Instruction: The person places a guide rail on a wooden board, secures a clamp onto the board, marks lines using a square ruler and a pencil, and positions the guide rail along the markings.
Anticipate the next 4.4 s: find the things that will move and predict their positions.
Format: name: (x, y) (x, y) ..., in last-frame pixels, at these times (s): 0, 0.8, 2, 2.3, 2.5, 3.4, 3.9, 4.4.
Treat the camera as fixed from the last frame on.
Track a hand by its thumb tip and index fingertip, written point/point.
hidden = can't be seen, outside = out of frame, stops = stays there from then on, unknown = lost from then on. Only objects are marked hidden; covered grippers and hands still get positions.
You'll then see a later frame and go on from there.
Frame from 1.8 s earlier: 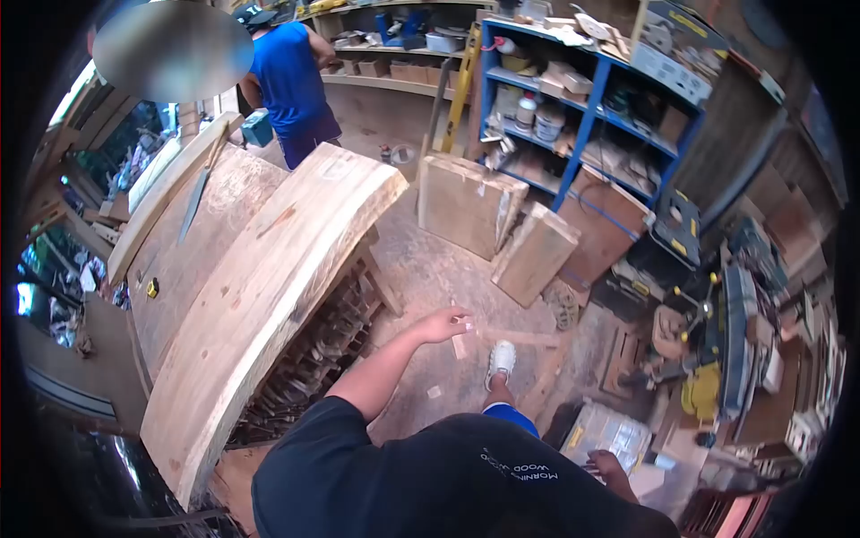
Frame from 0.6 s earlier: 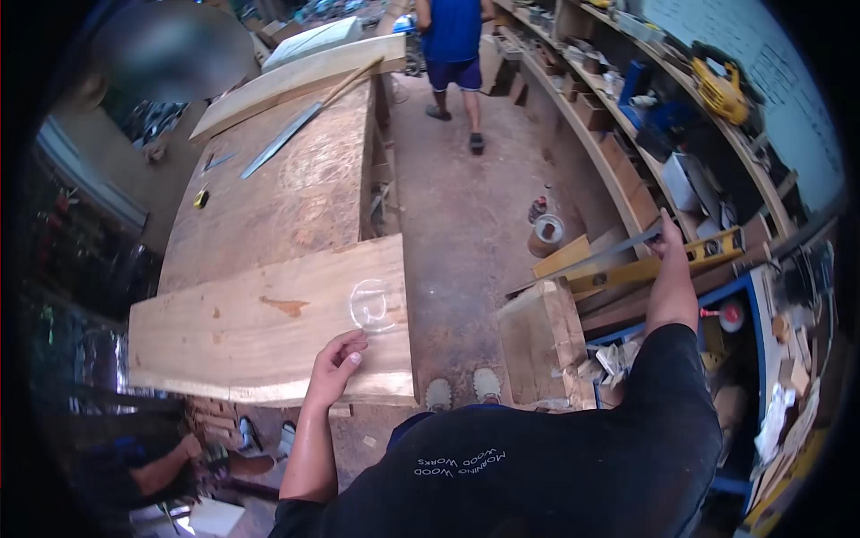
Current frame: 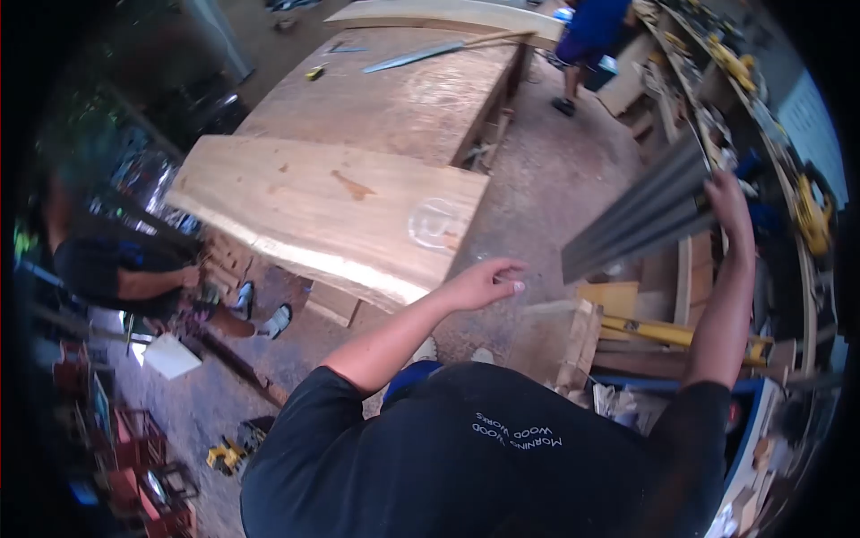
long aluminium guide rail with black stripes: (645, 208) (642, 194) (218, 232) (203, 239) (193, 227) (193, 205) (173, 209) (195, 176)
live-edge wooden board with chalk mark: (322, 208) (322, 208) (322, 208) (322, 208) (322, 208) (322, 208) (322, 208) (301, 194)
left hand: (517, 288)/(525, 266) (563, 239)/(552, 228) (200, 351)/(204, 356) (173, 335)/(177, 342) (162, 313)/(166, 320) (152, 260)/(153, 267) (162, 256)/(157, 244) (203, 207)/(207, 216)

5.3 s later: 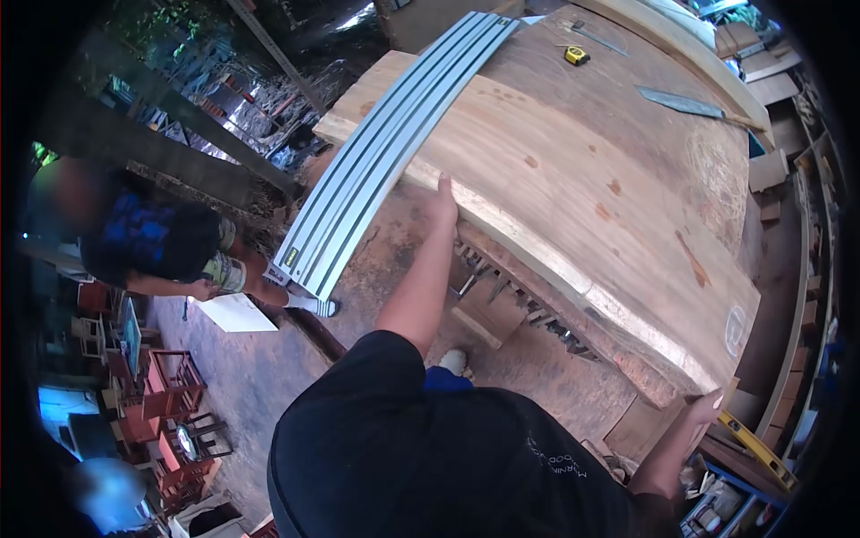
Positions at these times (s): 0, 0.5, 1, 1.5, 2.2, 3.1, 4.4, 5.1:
live-edge wooden board with chalk mark: (551, 208) (574, 210) (574, 212) (583, 206) (572, 208) stops
steel F-clamp with yellow handle: hidden hidden hidden hidden hidden hidden (392, 350) (597, 436)
left hand: (441, 179)/(407, 189) (441, 170)/(415, 182) (447, 168)/(437, 179) (442, 171)/(417, 179) (462, 403)/(459, 382) (416, 224)/(410, 217) (396, 318)/(390, 318) (523, 385)/(539, 386)
right hand: (722, 386)/(721, 392) (713, 394)/(712, 406) (710, 398)/(709, 410) (710, 400)/(707, 405) (586, 377)/(592, 373) (594, 299)/(613, 273) (553, 344)/(579, 310) (670, 463)/(658, 444)

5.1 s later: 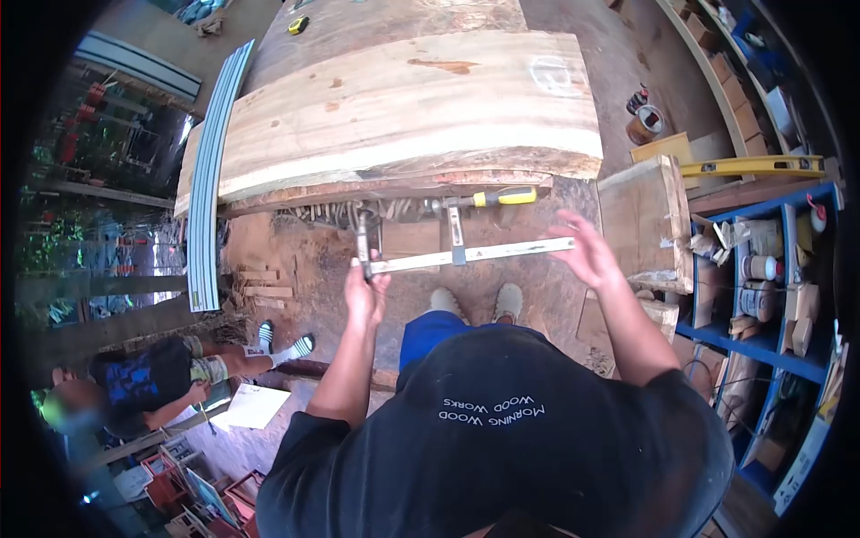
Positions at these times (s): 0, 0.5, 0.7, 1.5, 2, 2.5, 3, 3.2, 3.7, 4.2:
steel F-clamp with yellow handle: (460, 253) (506, 255) (499, 248) (516, 206) (520, 176) (505, 172) (508, 171) (511, 173) (525, 169) (522, 166)
left hand: (356, 260)/(374, 252) (453, 239)/(464, 242) (473, 234)/(478, 243) (479, 213)/(486, 218) (483, 200)/(484, 194) (487, 201)/(487, 199) (487, 199)/(491, 198) (487, 194)/(494, 194) (497, 196)/(495, 197) (507, 200)/(513, 200)
right hand: (587, 221)/(555, 215) (499, 221)/(490, 222) (489, 218)/(482, 219) (495, 176)/(489, 181) (498, 142)/(502, 151) (494, 90)/(472, 83) (484, 104)/(486, 77) (493, 107)/(494, 83) (505, 99)/(520, 88) (491, 96)/(484, 73)

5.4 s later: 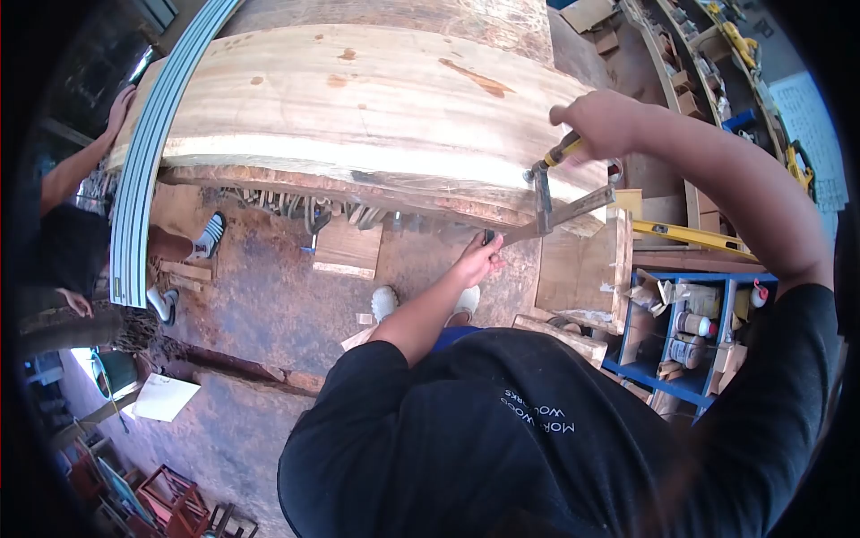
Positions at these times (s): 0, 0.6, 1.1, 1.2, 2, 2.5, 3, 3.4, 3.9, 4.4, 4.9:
right hand: (573, 159)/(571, 126) (575, 164)/(574, 139) (577, 160)/(583, 145) (583, 170)/(573, 144) (587, 149)/(596, 136) (581, 163)/(588, 144) (591, 161)/(597, 139) (596, 163)/(607, 147) (586, 163)/(599, 148) (590, 187)/(587, 149) (575, 180)/(573, 191)

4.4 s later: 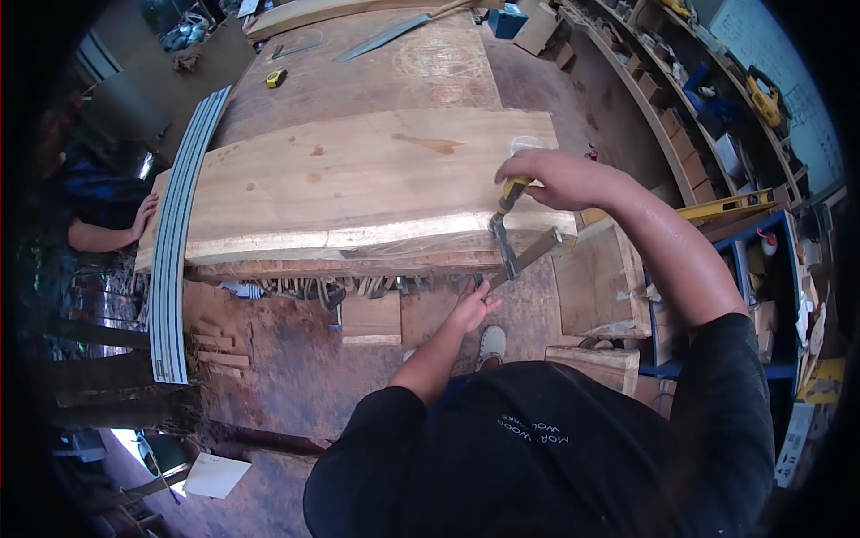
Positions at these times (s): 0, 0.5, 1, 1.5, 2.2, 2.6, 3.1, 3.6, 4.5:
right hand: (520, 210)/(510, 177) (516, 207)/(522, 217) (501, 217)/(510, 208) (505, 180)/(506, 166) (494, 184)/(515, 167) (508, 196)/(515, 172) (482, 183)/(523, 182) (500, 195)/(524, 185) (499, 201)/(506, 177)

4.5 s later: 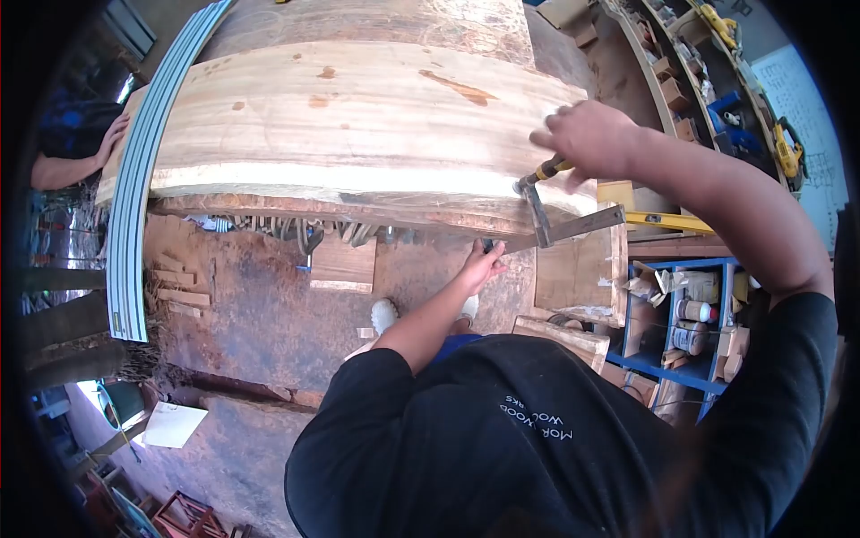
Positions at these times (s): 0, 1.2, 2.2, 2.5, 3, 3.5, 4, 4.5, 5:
steel F-clamp with yellow handle: (543, 231) (542, 230) (555, 225) (568, 223) (570, 219) (566, 218) (566, 222) stops
left hand: (501, 243)/(493, 241) (501, 242)/(494, 243) (524, 208)/(512, 196) (594, 173)/(577, 151) (596, 166)/(578, 156) (597, 155)/(579, 148) (607, 165)/(587, 158) stops
right hand: (552, 174)/(562, 150) (560, 184)/(577, 167) (579, 121)/(581, 107) (628, 191)/(608, 191) (629, 192)/(604, 207) (625, 197)/(601, 205) (627, 196)/(602, 207) stops

